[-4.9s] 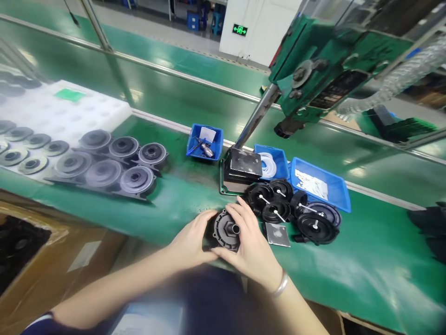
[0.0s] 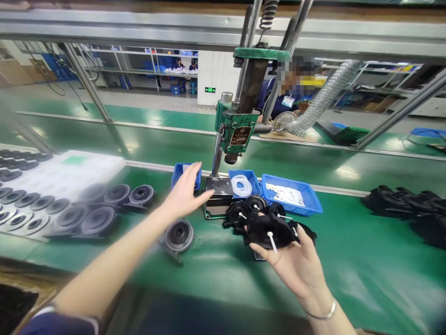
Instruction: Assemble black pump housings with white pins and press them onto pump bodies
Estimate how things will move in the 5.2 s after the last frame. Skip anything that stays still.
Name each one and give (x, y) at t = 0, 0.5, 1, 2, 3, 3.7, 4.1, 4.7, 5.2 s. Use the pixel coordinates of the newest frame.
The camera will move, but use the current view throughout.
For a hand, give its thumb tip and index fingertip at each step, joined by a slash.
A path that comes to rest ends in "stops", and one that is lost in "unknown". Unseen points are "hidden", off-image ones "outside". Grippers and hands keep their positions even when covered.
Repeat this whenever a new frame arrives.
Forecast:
black pump housing with white pin: (270, 232) (249, 246) (240, 253) (245, 255) (237, 242) (206, 227) (203, 237) stops
round pump body with grey rim: (179, 236) (179, 236) (179, 236) (179, 236) (179, 236) (207, 249) (208, 251) stops
right hand: (293, 222)/(272, 214) (251, 239)/(243, 242) (239, 244)/(232, 246) (242, 243)/(230, 246) (247, 231)/(235, 232) (216, 221)/(212, 219) (209, 241)/(209, 229) stops

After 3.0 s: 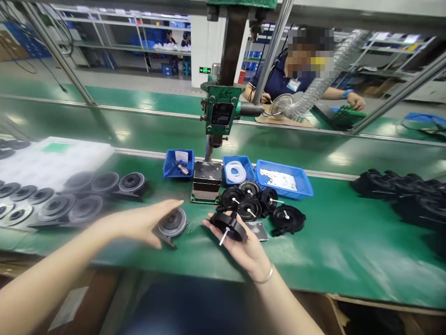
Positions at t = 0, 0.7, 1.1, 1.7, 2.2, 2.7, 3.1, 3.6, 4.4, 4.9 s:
press lever with red knob: (273, 48) (273, 48) hidden hidden hidden hidden outside (314, 145) (287, 151) (284, 26)
black pump housing with white pin: (228, 226) (202, 214) (198, 223) (196, 224) (196, 224) (195, 224) (200, 161) (212, 158) (211, 159) (228, 215)
round pump body with grey rim: (171, 222) (201, 233) (201, 235) (197, 236) (197, 236) (196, 235) (201, 172) (211, 167) (209, 170) (208, 219)
left hand: (161, 248)/(183, 201) (204, 251)/(199, 209) (205, 251)/(198, 209) (204, 253)/(199, 211) (205, 252)/(199, 211) (205, 255)/(205, 218) (205, 187)/(203, 157) (211, 177)/(212, 152) (210, 178)/(209, 153) unknown
right hand: (240, 216)/(227, 217) (208, 207)/(205, 205) (201, 225)/(201, 214) (203, 226)/(205, 213) (203, 225)/(205, 213) (205, 226)/(207, 205) outside (326, 139)/(337, 145) (296, 158)/(379, 151) (218, 238)/(234, 200)

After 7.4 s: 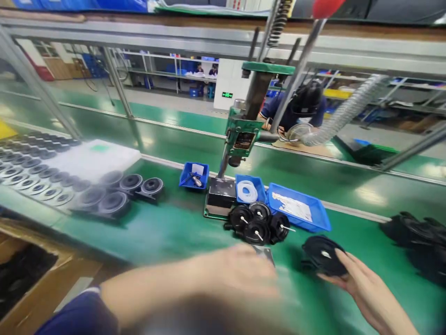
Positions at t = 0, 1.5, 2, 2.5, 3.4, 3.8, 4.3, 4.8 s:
black pump housing with white pin: (323, 256) (238, 260) (235, 265) (235, 268) (245, 263) (243, 234) (234, 224) (232, 222)
round pump body with grey rim: (151, 188) (151, 188) (151, 188) (151, 188) (151, 188) (203, 233) (208, 240) (206, 239)
right hand: (336, 251)/(327, 248) (247, 255)/(238, 253) (244, 257)/(237, 256) (244, 258)/(235, 258) (255, 252)/(242, 249) (254, 229)/(242, 221) (241, 216)/(233, 215) (237, 213)/(228, 213)

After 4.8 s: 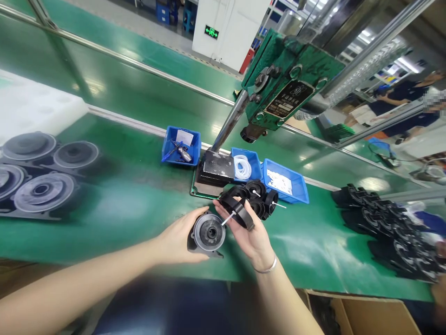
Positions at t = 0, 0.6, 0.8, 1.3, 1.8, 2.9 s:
black pump housing with white pin: (238, 210) (241, 212) (238, 216) (242, 215) (229, 219) (212, 229)
right hand: (246, 201)/(234, 200) (248, 203)/(236, 201) (246, 206)/(236, 204) (250, 206)/(240, 203) (235, 213)/(229, 208) (209, 230)/(213, 215)

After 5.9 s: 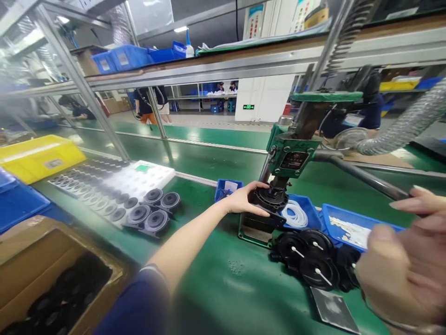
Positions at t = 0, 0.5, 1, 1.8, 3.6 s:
black pump housing with white pin: (272, 195) (225, 239) (224, 255) (252, 286) hidden
round pump body with grey rim: (270, 206) (224, 230) (220, 246) (243, 293) hidden
left hand: (268, 218)/(269, 188) (231, 256)/(220, 230) (223, 270)/(211, 242) (254, 325)/(245, 263) outside

